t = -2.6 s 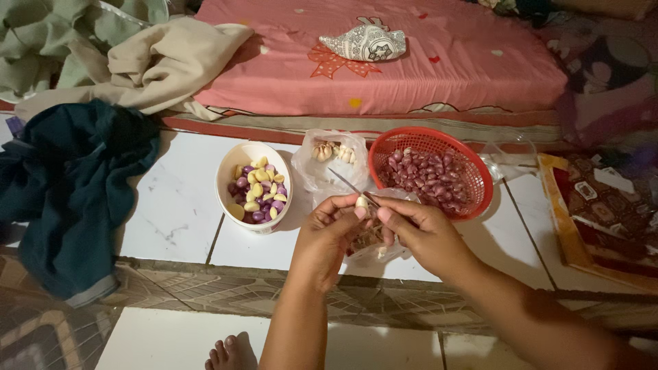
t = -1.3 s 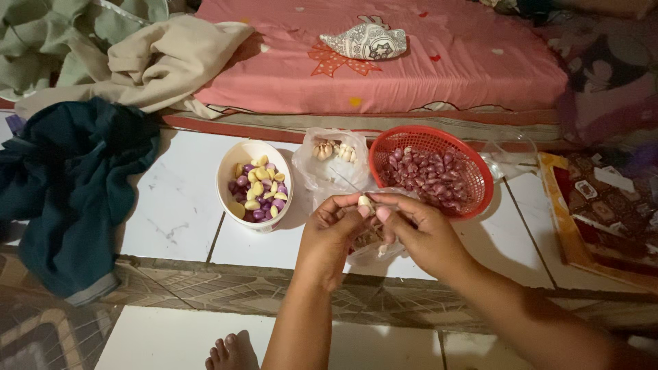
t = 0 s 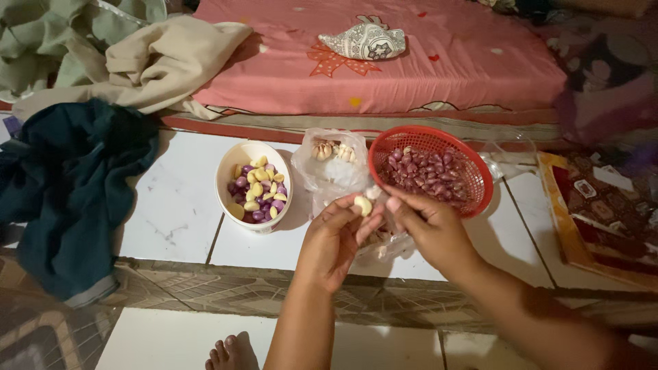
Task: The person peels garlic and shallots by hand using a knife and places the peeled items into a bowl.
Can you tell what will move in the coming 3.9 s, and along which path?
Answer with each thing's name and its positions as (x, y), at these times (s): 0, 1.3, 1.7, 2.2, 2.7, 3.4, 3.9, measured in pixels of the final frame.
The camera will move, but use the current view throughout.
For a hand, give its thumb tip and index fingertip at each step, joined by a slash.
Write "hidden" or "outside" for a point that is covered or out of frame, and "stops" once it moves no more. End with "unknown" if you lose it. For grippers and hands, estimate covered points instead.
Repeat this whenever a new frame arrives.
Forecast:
small knife with green handle: (385, 195) (382, 206) (372, 212) (363, 194) (370, 197) (371, 200) (379, 192)
pale garlic clove: (363, 206) hidden (354, 208) (358, 205) (358, 206) (357, 202) (345, 207)
left hand: (354, 208)/(361, 196) (352, 221)/(340, 190) (355, 214)/(351, 197) (356, 213)/(353, 200) (356, 211)/(355, 198) (358, 210)/(354, 193) (350, 217)/(348, 191)
right hand: (393, 204)/(384, 185) (387, 218)/(377, 202) (380, 216)/(366, 207) (382, 205)/(367, 200) (383, 207)/(371, 195) (382, 213)/(368, 196) (391, 207)/(378, 188)

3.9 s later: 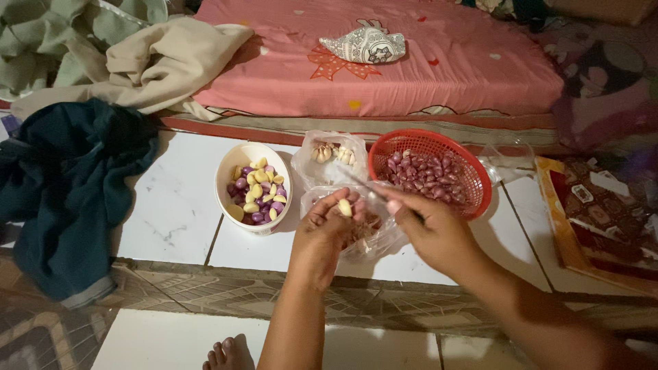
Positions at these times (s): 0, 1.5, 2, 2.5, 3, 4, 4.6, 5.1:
small knife with green handle: (378, 193) (362, 195) (372, 192) (364, 206) (372, 197) (365, 209) (361, 199) (370, 214)
pale garlic clove: (344, 208) (358, 203) (358, 203) (355, 205) (348, 202) (349, 202) (347, 203) hidden
left hand: (349, 218)/(348, 192) (358, 212)/(344, 192) (353, 209)/(344, 190) (351, 210)/(341, 191) (345, 209)/(342, 196) (344, 209)/(348, 203) (343, 206)/(349, 202) (280, 186)/(258, 177)
right hand: (391, 208)/(377, 189) (382, 208)/(364, 204) (390, 203)/(373, 195) (371, 218)/(358, 201) (383, 208)/(369, 194) (367, 224)/(360, 201) (377, 208)/(360, 209) (374, 232)/(378, 212)

